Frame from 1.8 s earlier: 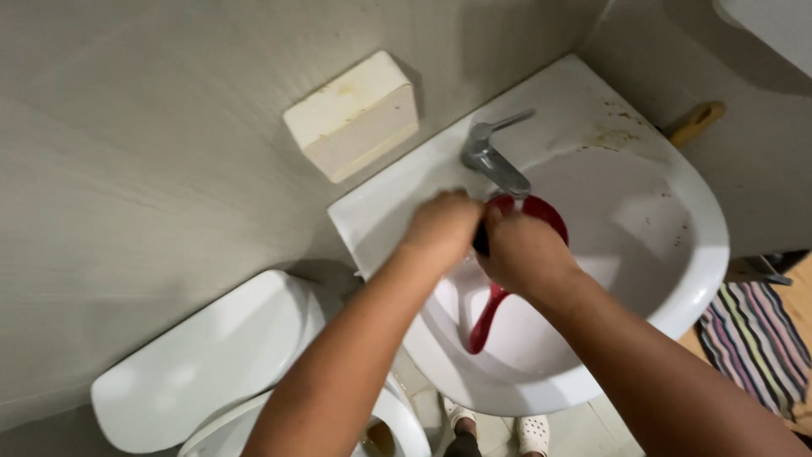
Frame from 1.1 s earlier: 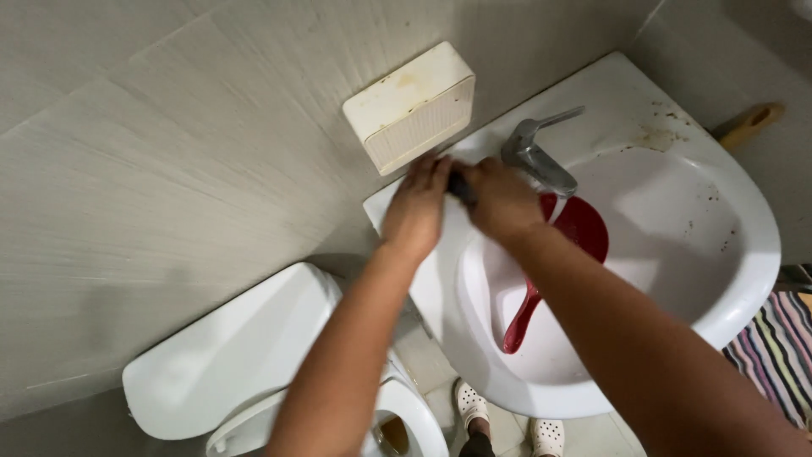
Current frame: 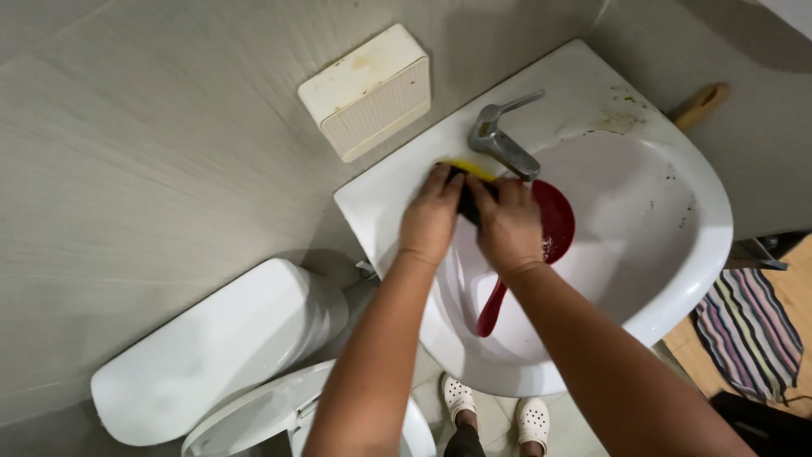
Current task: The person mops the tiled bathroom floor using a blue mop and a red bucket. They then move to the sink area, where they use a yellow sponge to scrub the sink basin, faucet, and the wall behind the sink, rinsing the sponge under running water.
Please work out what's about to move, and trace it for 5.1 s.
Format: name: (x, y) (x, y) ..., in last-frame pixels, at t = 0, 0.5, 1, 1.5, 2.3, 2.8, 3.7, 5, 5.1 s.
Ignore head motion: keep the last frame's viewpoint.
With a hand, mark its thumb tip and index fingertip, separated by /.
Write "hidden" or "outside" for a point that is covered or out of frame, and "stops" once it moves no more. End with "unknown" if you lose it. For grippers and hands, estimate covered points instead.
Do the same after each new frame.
black and yellow scrub brush: (471, 188) (556, 269) (621, 220) (607, 120) (589, 139) (639, 139) (537, 260) (587, 132) (627, 137)
chrome faucet lever: (514, 105) (514, 105) (514, 105) (514, 105) (514, 105) (514, 105) (507, 143) hidden hidden
left hand: (457, 196)/(464, 175) (549, 261)/(553, 243) (621, 248)/(637, 204) (586, 197)/(586, 158) (586, 198)/(579, 155) (580, 231)/(577, 192) (575, 178)/(568, 133) (525, 167)/(506, 194) (527, 166)/(508, 193)
right hand: (489, 212)/(477, 177) (563, 273)/(569, 254) (627, 231)/(631, 215) (591, 138)/(609, 126) (594, 157)/(615, 133) (620, 168)/(655, 141) (524, 277)/(538, 235) (573, 152)/(601, 145) (608, 163)/(642, 150)

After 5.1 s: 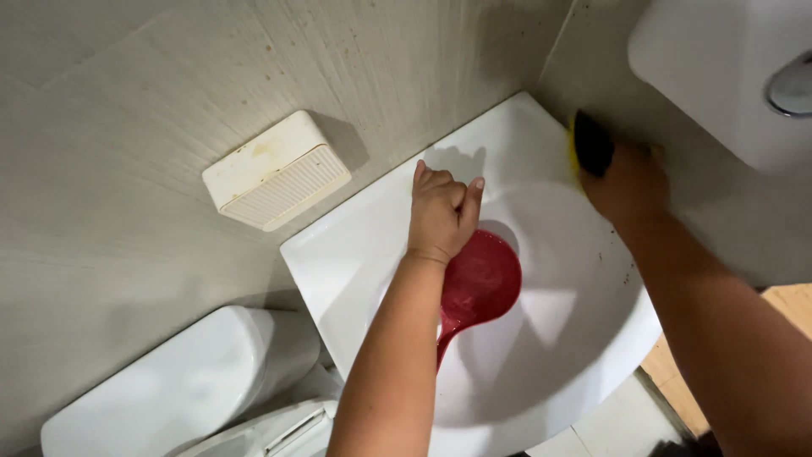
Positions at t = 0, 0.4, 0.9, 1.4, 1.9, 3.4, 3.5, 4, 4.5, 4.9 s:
black and yellow scrub brush: (590, 146) (635, 225) (645, 188) (648, 232) (636, 373) (653, 346) (640, 377) (739, 287) (669, 200) (690, 262)
left hand: (481, 183)/(464, 211) (586, 240)/(597, 215) (604, 200)/(611, 178) (613, 243)/(616, 226) (611, 349)/(615, 345) (648, 344)/(642, 336) (627, 376)/(628, 365) (696, 289)/(695, 283) (635, 199)/(631, 196) (656, 260)/(652, 251)
right hand: (572, 173)/(606, 159) (658, 247)/(661, 210) (655, 197)/(642, 174) (677, 239)/(661, 222) (665, 380)/(655, 369) (692, 352)/(682, 342) (688, 385)/(671, 366) (734, 302)/(728, 272) (669, 209)/(670, 181) (689, 272)/(691, 246)

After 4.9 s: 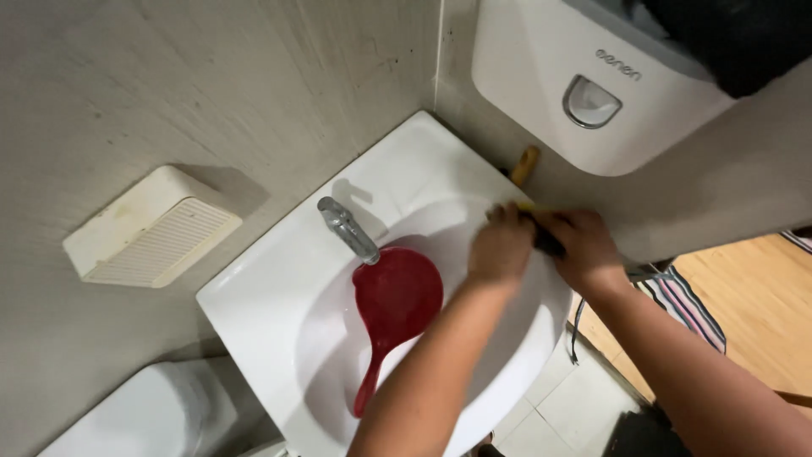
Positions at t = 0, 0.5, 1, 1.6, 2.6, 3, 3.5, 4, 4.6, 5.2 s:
black and yellow scrub brush: (543, 232) (544, 437) (409, 396) (434, 367) (639, 340) (593, 260) (567, 116) (544, 111) (492, 254) (411, 161)
left hand: (518, 236)/(517, 228) (515, 429)/(519, 418) (390, 386)/(397, 375) (427, 355)/(433, 348) (628, 362)/(637, 344) (577, 294)/(591, 277) (539, 166)/(552, 153) (523, 151)/(536, 133) (468, 234)/(473, 229) (416, 322)/(412, 293)
right hand: (541, 242)/(536, 217) (550, 445)/(540, 413) (412, 413)/(407, 382) (444, 374)/(447, 358) (644, 379)/(648, 353) (598, 306)/(596, 279) (530, 186)/(559, 153) (512, 162)/(540, 120) (475, 256)/(484, 245) (417, 313)/(419, 282)

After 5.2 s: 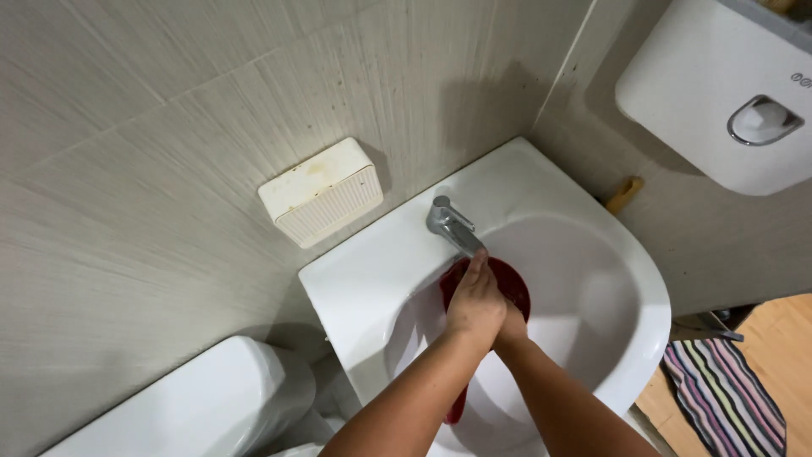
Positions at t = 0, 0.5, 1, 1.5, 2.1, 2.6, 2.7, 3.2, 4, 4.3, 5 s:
black and yellow scrub brush: (525, 152) (474, 72) (471, 113) (496, 145) (536, 114) (512, 123) (488, 149) (530, 112) (533, 68) (507, 111) (542, 118)
left hand: (492, 303)/(487, 278) (444, 218)/(448, 190) (435, 224)/(432, 198) (464, 215)/(468, 196) (456, 217)/(462, 197) (450, 219)/(458, 199) (451, 219)/(455, 201) (451, 222)/(453, 216) (454, 224)/(459, 221) (453, 228)/(457, 226) (451, 245)/(457, 241)
right hand: (473, 308)/(476, 280) (487, 111)/(502, 97) (494, 139)/(495, 140) (493, 169)/(501, 163) (500, 137)/(513, 139) (496, 143)/(509, 144) (478, 159)/(490, 159) (515, 122)/(526, 118) (531, 88)/(524, 98) (493, 130)/(507, 136) (527, 120)/(544, 121)

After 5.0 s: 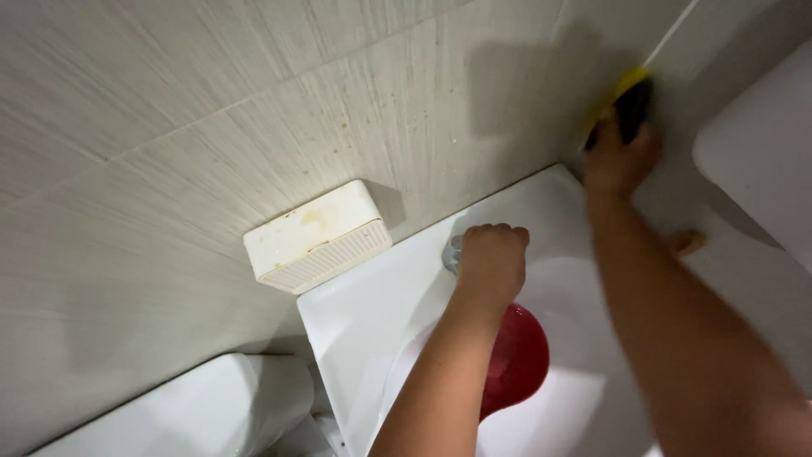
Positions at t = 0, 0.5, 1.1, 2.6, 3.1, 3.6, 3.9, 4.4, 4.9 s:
black and yellow scrub brush: (623, 108) (616, 99) (422, 129) (483, 321) (466, 355) (471, 391) (501, 368) (515, 397) outside
red plastic water dipper: (506, 358) (506, 358) (506, 358) (508, 332) (485, 351) (473, 345) (497, 370) (476, 397) (462, 427)
left hand: (507, 256)/(514, 251) (507, 250)/(521, 239) (513, 279)/(511, 260) (506, 402)/(489, 401) (474, 452)/(459, 437) outside/(457, 449) outside outside outside
right hand: (604, 110)/(623, 111) (615, 89)/(630, 87) (418, 157)/(450, 147) (492, 334)/(504, 312) (482, 396)/(487, 337) (507, 412)/(492, 368) (548, 402)/(529, 357) (557, 424)/(532, 380) outside

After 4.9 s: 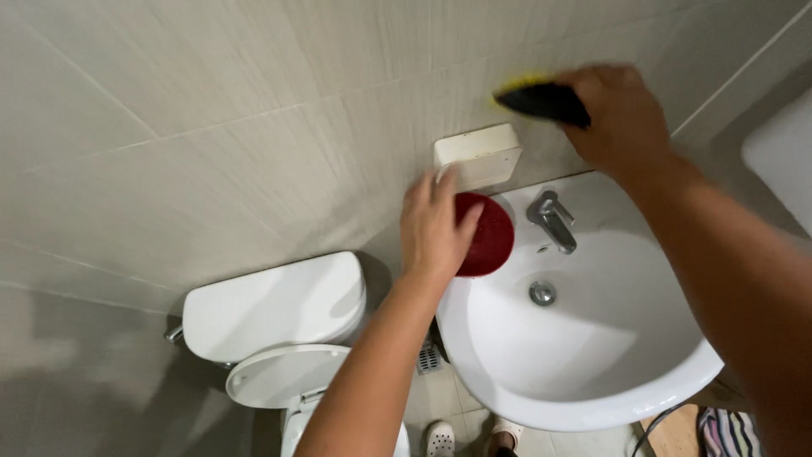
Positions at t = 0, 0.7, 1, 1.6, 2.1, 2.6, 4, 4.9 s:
black and yellow scrub brush: (543, 100) (603, 2) (577, 89) (552, 109) outside outside (513, 102) hidden
cream ribbed soap box cover: (485, 169) (485, 169) (530, 117) (505, 123) (465, 90) stops
left hand: (480, 209)/(453, 167) (563, 68)/outside (540, 125)/(513, 82) (495, 118)/(486, 73) (563, 25)/outside (537, 6)/outside (496, 111)/(499, 106) unknown
right hand: (562, 124)/(560, 85) (610, 40)/(616, 0) (595, 94)/(591, 64) (570, 119)/(564, 93) outside (553, 10)/outside (538, 103)/(530, 98) unknown

